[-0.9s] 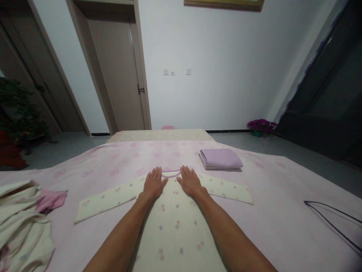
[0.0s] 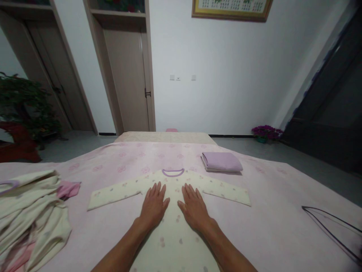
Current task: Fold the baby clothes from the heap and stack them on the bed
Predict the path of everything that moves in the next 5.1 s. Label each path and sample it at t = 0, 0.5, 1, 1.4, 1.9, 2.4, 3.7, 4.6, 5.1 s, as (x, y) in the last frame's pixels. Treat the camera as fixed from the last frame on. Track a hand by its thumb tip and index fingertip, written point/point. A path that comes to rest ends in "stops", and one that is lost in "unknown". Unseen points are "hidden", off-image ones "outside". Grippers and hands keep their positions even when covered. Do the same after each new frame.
right hand: (179, 202)/(183, 188) (185, 204)/(187, 190) stops

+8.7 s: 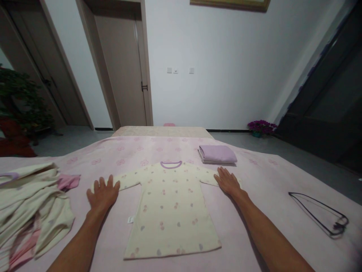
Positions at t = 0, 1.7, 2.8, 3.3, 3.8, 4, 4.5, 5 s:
right hand: (216, 176)/(219, 169) (170, 191)/(173, 179) (176, 193)/(177, 181) (169, 191)/(165, 186) unknown

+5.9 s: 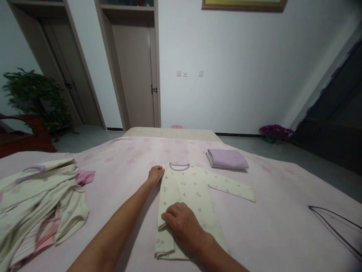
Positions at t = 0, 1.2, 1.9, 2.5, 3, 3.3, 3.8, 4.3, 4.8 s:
right hand: (166, 224)/(166, 223) (171, 235)/(170, 233) (170, 257)/(171, 242) (222, 194)/(220, 185) (225, 194)/(222, 187) (200, 211)/(195, 209) (183, 230)/(183, 230) (180, 237)/(180, 240) (172, 254)/(172, 255)

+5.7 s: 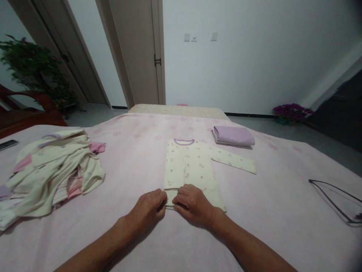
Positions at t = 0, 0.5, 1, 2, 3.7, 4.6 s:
left hand: (160, 205)/(164, 207) (169, 190)/(169, 191) (174, 182)/(173, 183) (182, 173)/(183, 162) (173, 173)/(181, 165) (187, 143)/(184, 144)
right hand: (176, 206)/(176, 207) (182, 191)/(179, 190) (183, 191)/(182, 191) (205, 174)/(201, 173) (229, 158)/(229, 155) (213, 165)/(211, 160)

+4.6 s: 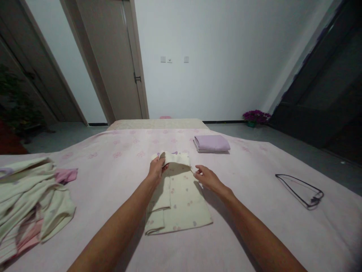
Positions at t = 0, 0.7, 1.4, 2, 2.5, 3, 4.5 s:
left hand: (168, 157)/(166, 158) (161, 145)/(158, 146) (164, 173)/(170, 160) (178, 189)/(176, 190) (180, 198)/(176, 199) (178, 203)/(178, 202) (162, 181)/(166, 176)
right hand: (195, 175)/(194, 170) (184, 191)/(181, 183) (182, 168)/(180, 165) unknown

